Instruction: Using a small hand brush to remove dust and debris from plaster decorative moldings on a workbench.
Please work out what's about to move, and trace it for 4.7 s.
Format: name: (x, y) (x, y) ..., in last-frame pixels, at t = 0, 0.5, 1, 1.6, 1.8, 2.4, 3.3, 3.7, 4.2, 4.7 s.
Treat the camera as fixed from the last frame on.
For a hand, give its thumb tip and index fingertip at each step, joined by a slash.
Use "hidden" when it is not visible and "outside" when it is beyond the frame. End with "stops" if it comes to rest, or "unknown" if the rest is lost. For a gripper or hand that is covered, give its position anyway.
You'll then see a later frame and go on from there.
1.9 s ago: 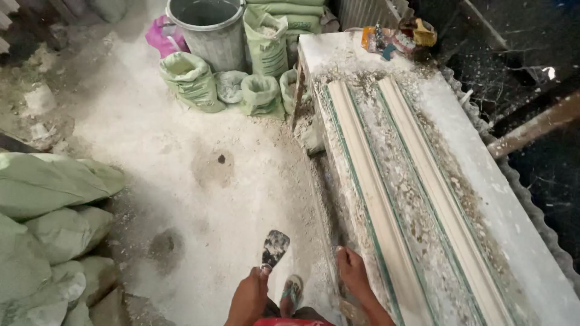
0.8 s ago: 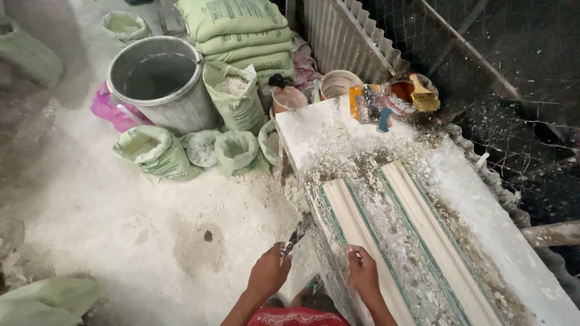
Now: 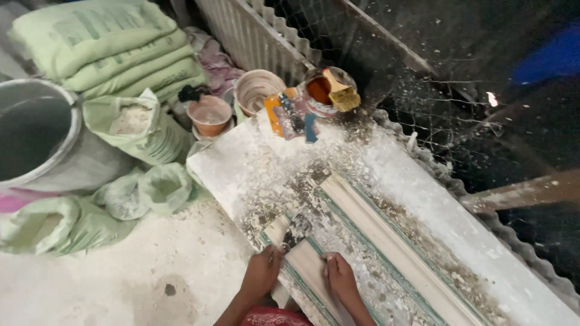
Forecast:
plaster-stained putty knife with purple and yellow handle: (290, 239) (288, 168) (292, 148) (318, 164) stops
green hand brush: hidden hidden hidden outside outside outside (354, 280) (338, 172) (346, 201) (339, 188)
left hand: (279, 254)/(280, 258) (278, 174)/(279, 174) (280, 160)/(281, 150) (314, 265)/(316, 257) (312, 269)/(317, 261) (320, 257)/(324, 248) (341, 270)/(325, 278) (321, 187)/(316, 181) (322, 213)/(317, 192) (314, 196)/(304, 199)
right hand: (331, 257)/(322, 258) (348, 272)/(340, 267) (359, 301)/(357, 289) (554, 311)/(556, 300) outside outside (349, 279)/(348, 267) (362, 276)/(363, 264) (395, 287)/(393, 280) (423, 275)/(429, 275)

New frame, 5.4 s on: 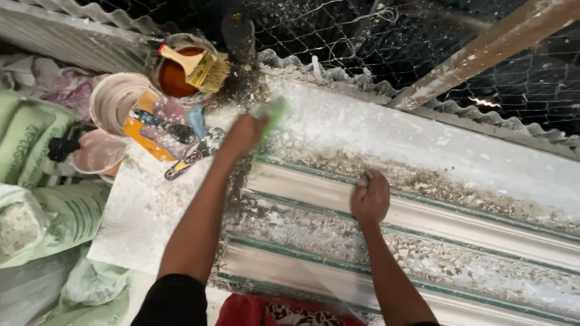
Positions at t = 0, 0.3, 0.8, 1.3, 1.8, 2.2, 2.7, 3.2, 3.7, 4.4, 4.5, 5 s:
green hand brush: (269, 122) (308, 128) (358, 137) (303, 146) (350, 181) (357, 173) (355, 146) (289, 104) (361, 132) (254, 210) (308, 227) (334, 245)
left hand: (264, 125)/(263, 125) (305, 141)/(309, 128) (359, 147)/(354, 143) (317, 156)/(302, 128) (346, 173)/(321, 166) (352, 175)/(338, 149) (342, 151)/(334, 147) (276, 101)/(270, 104) (333, 134)/(323, 139) (217, 187)/(201, 175) (286, 220)/(283, 226) (325, 227)/(318, 226)
right hand: (363, 181)/(367, 172) (360, 182)/(369, 170) (363, 182)/(372, 171) (365, 184)/(371, 171) (359, 186)/(367, 175) (415, 192)/(427, 177) (414, 191)/(424, 176) (417, 194)/(429, 178) (416, 191)/(426, 177) (435, 235)/(431, 218) (429, 244)/(430, 228) (433, 247)/(436, 233)

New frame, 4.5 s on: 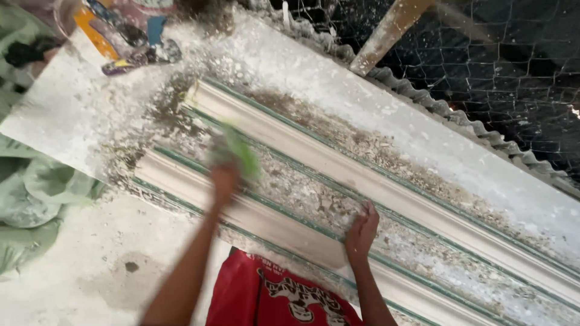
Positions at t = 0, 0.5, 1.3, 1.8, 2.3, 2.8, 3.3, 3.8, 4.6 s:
green hand brush: (238, 156) (250, 157) (349, 215) (378, 198) (382, 161) (247, 174) (268, 209) (133, 121) (85, 75)
left hand: (235, 168)/(231, 174) (259, 165)/(256, 168) (350, 218)/(350, 184) (373, 184)/(369, 185) (383, 163)/(384, 134) (231, 175)/(219, 151) (255, 203)/(249, 192) (129, 116)/(127, 108) (65, 61)/(65, 64)
right hand: (362, 214)/(368, 201) (365, 218)/(373, 208) (377, 228)/(386, 218) (372, 227)/(395, 222) (367, 230)/(386, 219) (368, 229)/(376, 216) (302, 205)/(299, 202) (277, 191)/(279, 178) (269, 180)/(272, 174)

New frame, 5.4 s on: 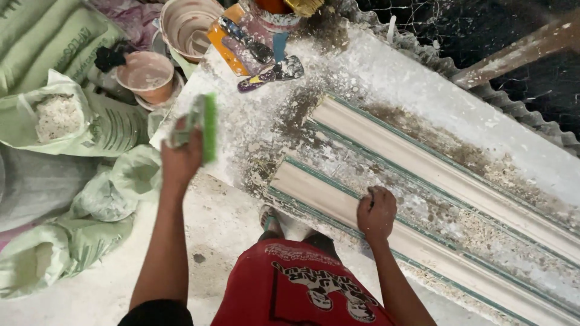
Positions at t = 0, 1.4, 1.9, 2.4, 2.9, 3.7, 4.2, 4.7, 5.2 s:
green hand brush: (202, 129) (266, 213) (298, 233) (296, 236) (298, 221) (363, 217) (282, 154) (365, 184) (422, 234)
left hand: (196, 126)/(195, 114) (271, 228)/(259, 206) (292, 241)/(279, 224) (294, 242)/(270, 228) (300, 229)/(277, 204) (374, 210)/(350, 186) (278, 138)/(283, 143) (366, 176)/(342, 152) (427, 236)/(416, 206)
right hand: (368, 196)/(369, 189) (395, 266)/(377, 260) (412, 278)/(387, 280) (393, 271)/(376, 275) (385, 272)/(375, 268) (440, 251)/(448, 240) (443, 253)/(444, 243) (442, 256)/(442, 246) (436, 257)/(437, 247)

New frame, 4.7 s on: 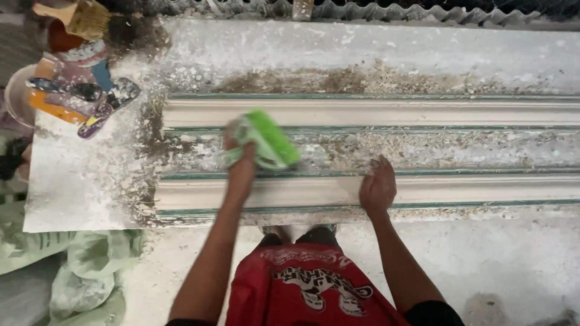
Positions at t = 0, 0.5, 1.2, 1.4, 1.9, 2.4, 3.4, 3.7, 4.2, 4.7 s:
green hand brush: (266, 142) (342, 161) (378, 178) (274, 178) (342, 183) (407, 189) (389, 225) (460, 229) (394, 225) (316, 208)
left hand: (255, 135)/(231, 125) (346, 160)/(326, 138) (377, 176)/(343, 160) (263, 179)/(242, 176) (345, 181)/(310, 163) (412, 202)/(400, 173) (405, 234)/(376, 219) (455, 238)/(439, 204) (402, 239)/(374, 217) (315, 223)/(274, 218)
right hand: (372, 171)/(372, 162) (369, 175)/(371, 165) (413, 183)/(404, 169) (422, 175)/(417, 159) (425, 167)/(416, 155) (424, 166)/(413, 156) (458, 201)/(441, 203) (496, 199)/(476, 204) (410, 220)/(410, 215) (375, 216)/(371, 210)

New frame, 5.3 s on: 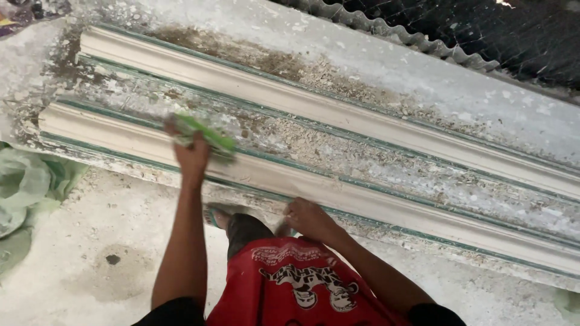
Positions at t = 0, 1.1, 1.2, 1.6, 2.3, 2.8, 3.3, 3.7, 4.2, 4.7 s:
green hand brush: (204, 138) (231, 107) (278, 133) (222, 75) (218, 54) (348, 61) (383, 84) (235, 4) (364, 51) (354, 126)
left hand: (201, 132)/(182, 125) (231, 109)/(199, 97) (284, 136)/(261, 134) (221, 67)/(181, 55) (209, 40)/(186, 39) (344, 49)/(327, 30) (375, 96)/(383, 79) (237, 22)/(231, 6) (364, 49)/(362, 67) (363, 127)/(361, 119)
right hand: (287, 219)/(293, 215) (364, 166)/(377, 152) (362, 168)/(377, 154) (383, 172)/(385, 171) (410, 160)/(430, 152) (414, 159)/(433, 152) (413, 159)/(435, 152) (414, 152)/(437, 147) (413, 158)/(433, 153) (408, 160)/(430, 157)

